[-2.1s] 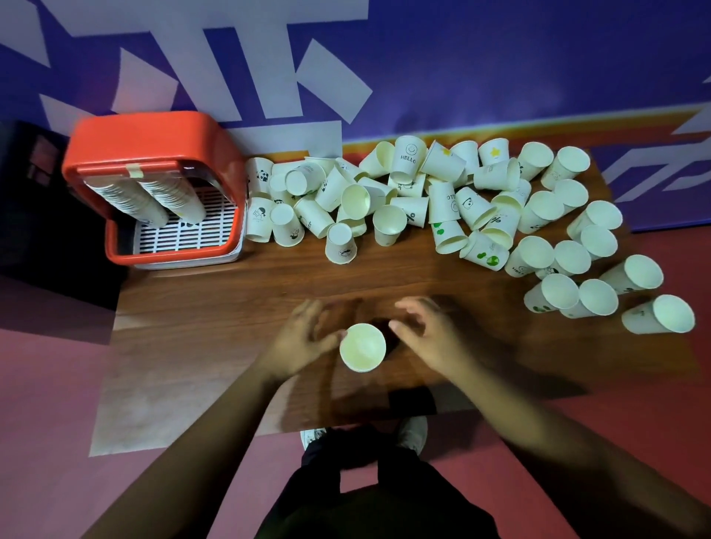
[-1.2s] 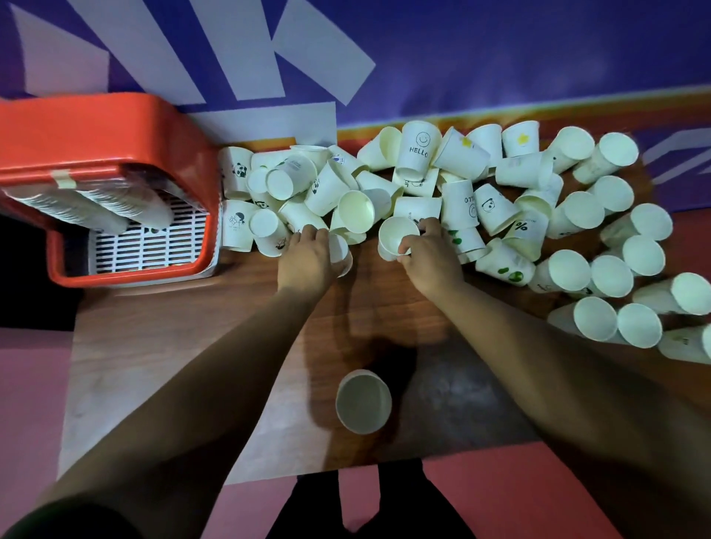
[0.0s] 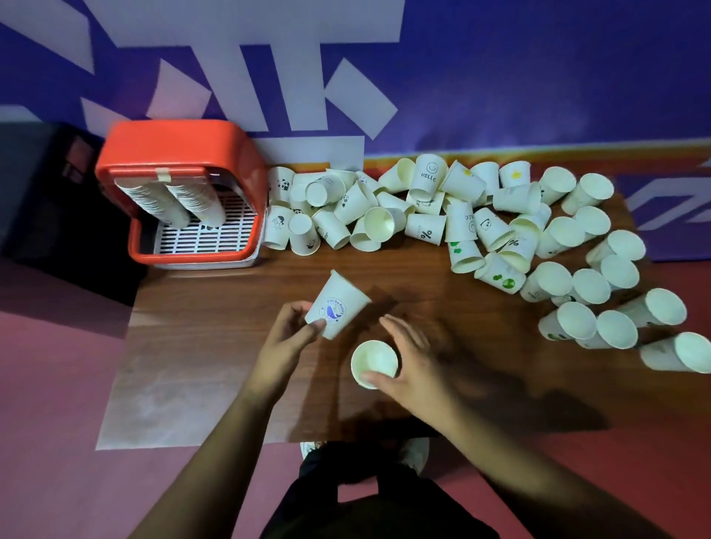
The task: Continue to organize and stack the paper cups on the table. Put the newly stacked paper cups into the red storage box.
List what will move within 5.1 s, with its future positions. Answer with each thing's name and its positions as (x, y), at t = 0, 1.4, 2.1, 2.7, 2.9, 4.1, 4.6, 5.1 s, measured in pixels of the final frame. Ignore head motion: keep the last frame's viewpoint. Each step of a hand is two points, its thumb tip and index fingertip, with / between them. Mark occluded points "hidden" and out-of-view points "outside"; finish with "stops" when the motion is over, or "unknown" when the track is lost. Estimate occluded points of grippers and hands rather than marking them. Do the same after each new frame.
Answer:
stack of paper cups with green leaf print: (374, 366) (374, 329) (217, 279) (225, 259) (226, 266) (236, 293) (272, 285) (281, 270)
white paper cup with small black drawing: (303, 233) (303, 233) (303, 233) (302, 234) (299, 240) (312, 247) (312, 235) hidden
left hand: (327, 324)/(318, 313) (365, 329)/(365, 315) (207, 287)/(214, 262) (219, 264)/(225, 244) (220, 271)/(226, 252) (232, 304)/(242, 272) (263, 290)/(274, 268) (276, 277)/(285, 263)
right hand: (364, 372)/(381, 319) (394, 303)/(384, 302) (225, 276)/(239, 252) (288, 240)/(298, 235) (290, 250)/(294, 235) (289, 233)/(307, 223) (291, 247)/(319, 214) (300, 234)/(307, 238)

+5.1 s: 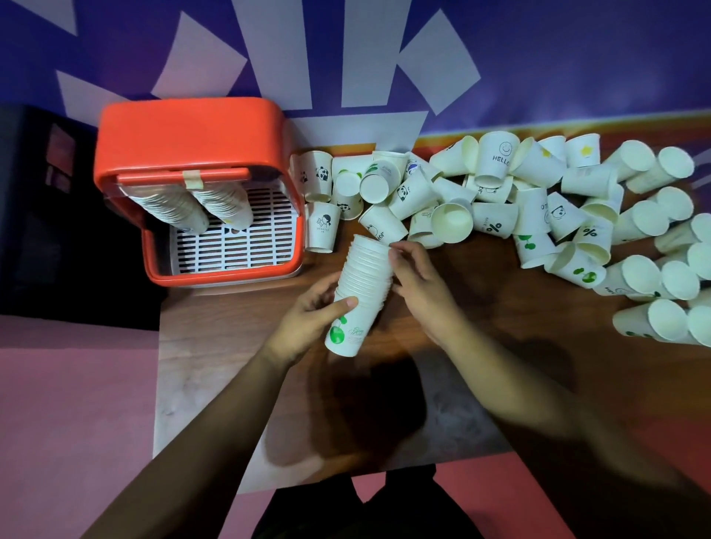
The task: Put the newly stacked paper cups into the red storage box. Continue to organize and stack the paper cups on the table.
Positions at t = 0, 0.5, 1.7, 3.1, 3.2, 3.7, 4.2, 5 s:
stack of paper cups with green leaf print: (360, 295) (362, 289) (330, 318) (263, 208) (264, 205) stops
paper cup with bear print: hidden hidden hidden (239, 316) (239, 316) (239, 316) (239, 316) (375, 376)
left hand: (357, 305)/(353, 280) (357, 298)/(352, 272) (326, 336)/(322, 295) (263, 240)/(253, 212) (262, 237)/(253, 213) (258, 238)/(258, 210) (281, 317)/(286, 315) (390, 400)/(379, 342)
right hand: (388, 252)/(386, 252) (462, 249)/(457, 225) (350, 270)/(338, 262) (269, 235)/(283, 225) (270, 230)/(282, 224) (276, 215)/(282, 206) (362, 308)/(372, 300) (407, 371)/(395, 367)

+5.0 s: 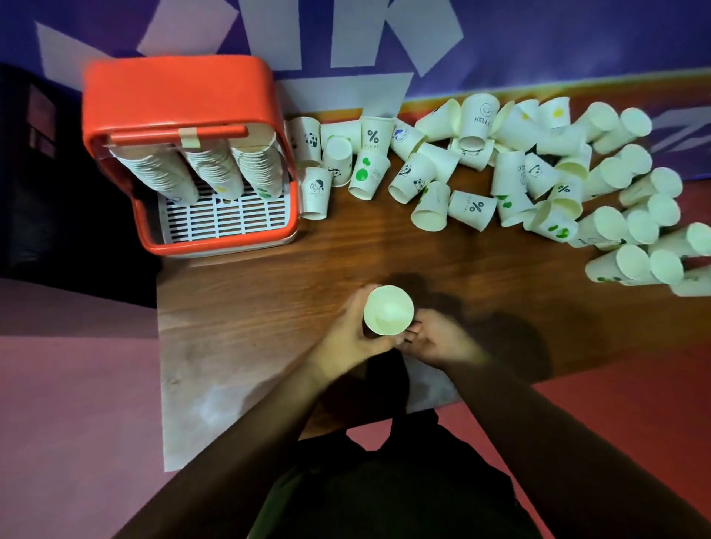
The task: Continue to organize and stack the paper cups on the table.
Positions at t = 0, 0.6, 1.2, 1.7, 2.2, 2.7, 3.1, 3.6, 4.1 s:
paper cup with bear print: (388, 312) (495, 260) (475, 272) stops
paper cup with percent sign: (472, 209) (472, 209) (483, 209) (483, 201) (451, 208) (480, 239) (485, 262) hidden hidden
paper cup with green leaf print: (552, 222) (552, 222) (549, 217) (557, 227) (533, 235) (511, 263) hidden hidden hidden
paper cup with green leaf print: (431, 206) (431, 206) (431, 206) (431, 206) (431, 206) (431, 206) (431, 206) (431, 206) (471, 213)
left hand: (398, 341)/(383, 293) (486, 282)/(470, 245) (487, 223)/(486, 186) (495, 217)/(482, 183) (478, 221)/(456, 187) (504, 260)/(484, 218) (498, 288)/(483, 240) (491, 223)/(465, 219) (484, 217)/(466, 223)
right hand: (409, 320)/(398, 317) (544, 260)/(540, 261) (558, 234)/(557, 204) (554, 238)/(566, 207) (528, 254)/(533, 221) (527, 247)/(524, 223) (511, 272)/(509, 248) (547, 245)/(545, 234) (551, 213)/(558, 206)

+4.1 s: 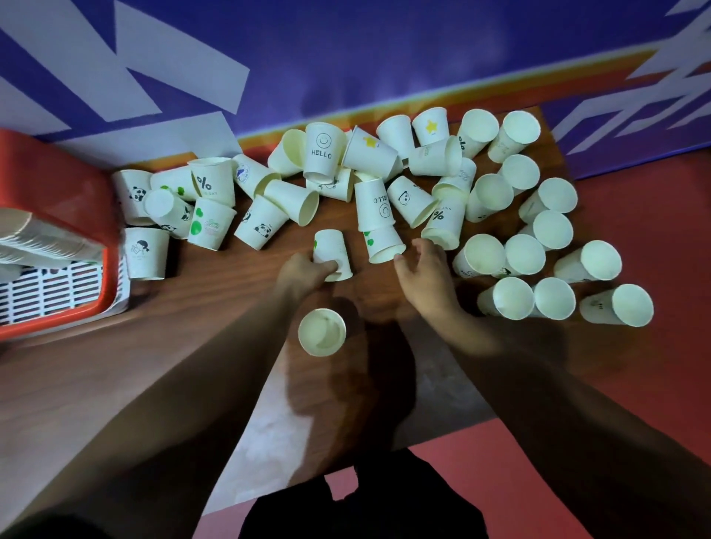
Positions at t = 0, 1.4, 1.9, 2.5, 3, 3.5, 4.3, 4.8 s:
paper cup with green leaf print: (331, 255) (311, 328) hidden hidden hidden hidden hidden hidden
paper cup with green leaf print: (383, 243) (340, 308) (309, 333) hidden hidden hidden hidden hidden
paper cup with panda print: (260, 222) (260, 222) (260, 222) (269, 220) (265, 267) (242, 294) (318, 335) (315, 348)
paper cup with yellow star: hidden (376, 231) (376, 231) (376, 231) (382, 231) (301, 337) hidden hidden
left hand: (336, 262)/(323, 268) (318, 360)/(291, 300) (236, 281)/(226, 262) (276, 240)/(248, 214) (275, 272)/(244, 235) (256, 314)/(218, 261) (315, 370)/(310, 306) (324, 346)/(311, 311)
right hand: (399, 255)/(416, 241) (342, 326)/(353, 278) (299, 366)/(293, 305) (383, 265)/(403, 238) (395, 246)/(398, 242) (320, 336)/(319, 321) (324, 354)/(331, 319) (390, 349)/(400, 324)

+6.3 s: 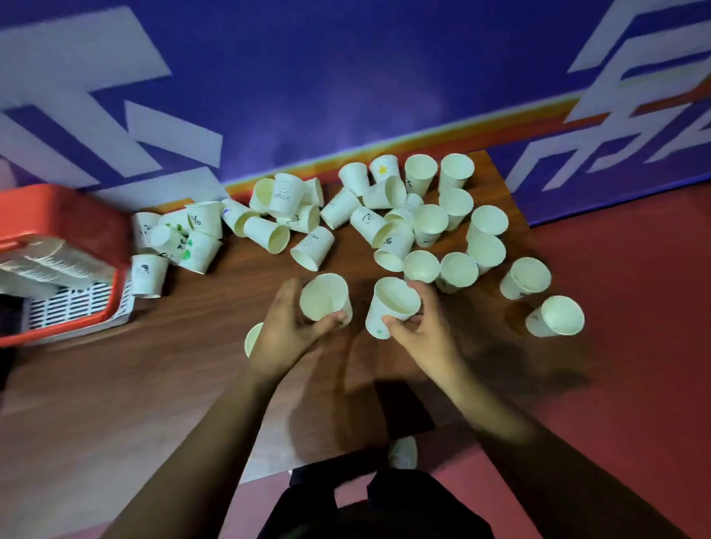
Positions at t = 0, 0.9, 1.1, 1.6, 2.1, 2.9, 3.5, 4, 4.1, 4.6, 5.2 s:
white paper cup with dark print: (327, 300) (246, 346) hidden hidden hidden hidden hidden hidden hidden hidden hidden
white paper cup with small teal mark: (391, 306) (264, 321) (247, 331) (254, 346) hidden hidden hidden hidden hidden hidden hidden
white paper cup with faint print: (421, 268) (421, 268) (421, 268) (421, 268) (421, 268) (397, 274) (235, 327) (242, 355) (242, 355) (242, 355) hidden
white paper cup with black logo: (455, 272) (455, 272) (455, 272) (455, 272) (447, 271) (431, 278) (321, 295) (278, 316) (265, 323) (240, 329) (243, 350)
left hand: (344, 314)/(320, 285) (233, 338)/(229, 303) (234, 346)/(235, 305) (243, 357)/(246, 325) (354, 297)/(347, 277) (406, 290)/(385, 267) (253, 339)/(231, 310) (265, 377)/(246, 315) (240, 358)/(227, 312) (234, 358)/(230, 321) (226, 358)/(227, 330)
right hand: (382, 319)/(402, 288) (254, 343)/(277, 296) (245, 353)/(262, 305) (256, 363)/(274, 322) (437, 291)/(449, 276) (442, 289)/(442, 288) (323, 304)/(326, 297) (271, 332)/(287, 274) (257, 345)/(265, 281) (231, 354)/(236, 291) (243, 376)/(239, 315)

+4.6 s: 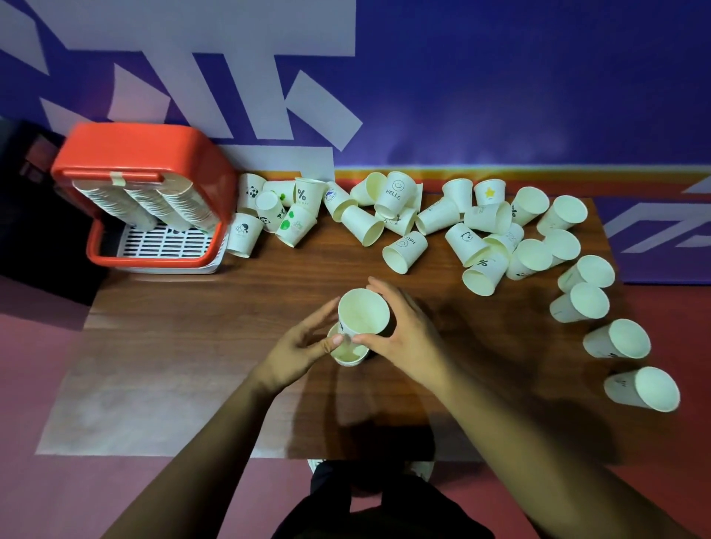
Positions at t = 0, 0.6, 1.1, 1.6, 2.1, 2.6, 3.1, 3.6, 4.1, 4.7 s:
paper cup with bear print: (348, 349) (348, 349) (348, 349) (348, 349) (348, 349) (348, 349) (348, 357) (353, 364) (425, 379) (528, 391)
white paper cup with black logo: (362, 316) (353, 335) (346, 346) hidden hidden hidden hidden hidden hidden hidden
paper cup with HELLO smiley: (404, 251) (404, 251) (404, 251) (406, 249) (394, 258) (348, 307) (346, 354) hidden hidden hidden
paper cup with percent sign: (485, 271) (485, 271) (485, 271) (484, 268) (486, 271) (448, 302) (405, 307) (361, 348) hidden hidden
left hand: (349, 341)/(340, 304) (343, 340)/(334, 311) (350, 305)/(343, 293) (413, 251)/(383, 240) (400, 258)/(379, 241) (361, 311)/(337, 287) (363, 377)/(356, 331) (346, 394)/(344, 346) (437, 372)/(429, 351) (560, 383)/(536, 355)
right hand: (354, 338)/(371, 279) (349, 360)/(354, 300) (412, 306)/(424, 285) (476, 267)/(503, 280) (481, 266)/(485, 288) (448, 303)/(454, 311) (414, 313)/(438, 284) (358, 374)/(362, 324) (464, 317)/(456, 322) (637, 411)/(649, 415)

